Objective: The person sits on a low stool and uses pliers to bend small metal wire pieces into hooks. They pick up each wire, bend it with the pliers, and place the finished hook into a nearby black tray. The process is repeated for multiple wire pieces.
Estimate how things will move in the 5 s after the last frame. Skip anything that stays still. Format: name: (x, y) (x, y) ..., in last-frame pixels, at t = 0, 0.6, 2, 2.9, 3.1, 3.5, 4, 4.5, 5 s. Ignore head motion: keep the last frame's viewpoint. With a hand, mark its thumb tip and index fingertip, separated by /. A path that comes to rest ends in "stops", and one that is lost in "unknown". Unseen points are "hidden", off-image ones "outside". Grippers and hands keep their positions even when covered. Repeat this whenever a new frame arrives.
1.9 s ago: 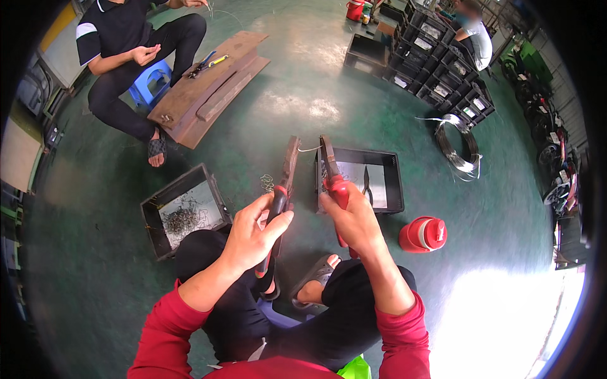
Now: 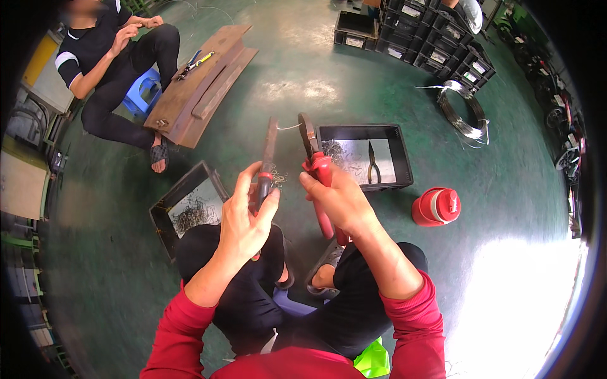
red-and-black handled pliers: (266, 177) (268, 177) (274, 172) (298, 202) stops
red-handled pliers: (320, 169) (322, 167) (352, 157) (326, 165) (322, 171) (318, 177) (317, 179) stops
small wire hook: (289, 127) (291, 130) (322, 125) (306, 150) (301, 154) (293, 152) (283, 148) stops
left hand: (273, 192)/(261, 164) (274, 181)/(275, 192) (285, 178)/(278, 178) (289, 143)/(299, 155) (290, 146)/(299, 155) (289, 155)/(292, 160) (280, 152)/(284, 156) stops
right hand: (304, 174)/(310, 176) (303, 174)/(317, 176) (339, 159)/(338, 167) (316, 170)/(321, 167) (315, 177)/(319, 167) (313, 184)/(315, 176) (310, 187)/(312, 183) stops

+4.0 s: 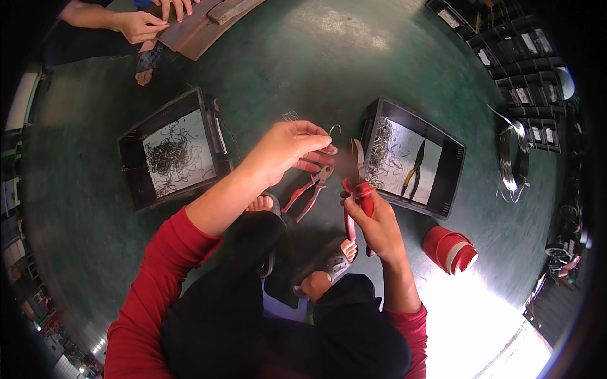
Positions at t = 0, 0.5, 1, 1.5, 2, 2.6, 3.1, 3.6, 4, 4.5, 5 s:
red-and-black handled pliers: (312, 186) (312, 186) (312, 186) (312, 186) (312, 186) (312, 186) (312, 186) (312, 184) (316, 166) (321, 169) (324, 170)
red-handled pliers: (359, 190) (359, 192) (355, 193) (355, 193) (342, 195) (343, 196) (369, 192) (394, 199) (375, 192) (366, 186) (368, 186)
small wire hook: (333, 130) (333, 133) (333, 133) (327, 133) (326, 133) (326, 140) (361, 135) (397, 151) (370, 142) (363, 136) (365, 136)
left hand: (328, 137)/(328, 140) (329, 140)/(330, 143) (328, 141)/(329, 143) (328, 139)/(329, 139) (325, 134)/(324, 126) (328, 141)/(328, 133) (324, 148)/(319, 131) (311, 202)/(310, 191) (316, 186)/(319, 171) (315, 192)/(317, 172) (319, 193)/(314, 181)
right hand: (347, 201)/(349, 189) (346, 201)/(347, 189) (344, 203)/(345, 189) (343, 205)/(345, 192) (333, 204)/(324, 202) (335, 204)/(327, 204) (357, 198)/(352, 198) (379, 204)/(383, 196) (363, 198)/(368, 192) (352, 188)/(363, 188) (353, 188)/(365, 189)

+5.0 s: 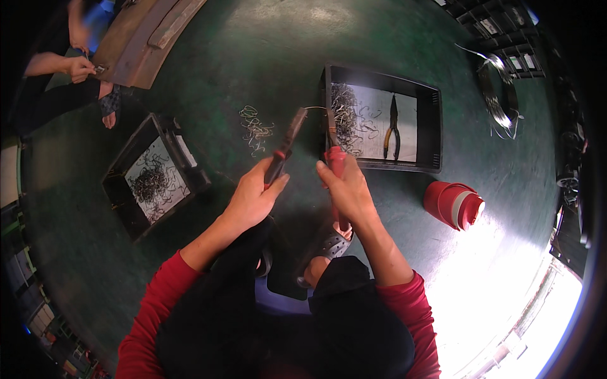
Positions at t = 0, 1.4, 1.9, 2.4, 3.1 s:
red-and-black handled pliers: (282, 154) (288, 156) (281, 168) stops
red-handled pliers: (336, 158) (342, 159) (339, 167) (317, 183) (313, 182)
small wire hook: (317, 108) (325, 109) (318, 115) (293, 130) (289, 125)
left hand: (284, 179)/(278, 168) (290, 178)/(278, 159) (283, 165)/(275, 144) (285, 126)/(291, 117) (274, 123)/(281, 117)
right hand: (318, 164)/(335, 161) (326, 162)/(332, 162) (327, 169)/(324, 176) (317, 191)/(299, 197) (312, 190)/(294, 190)

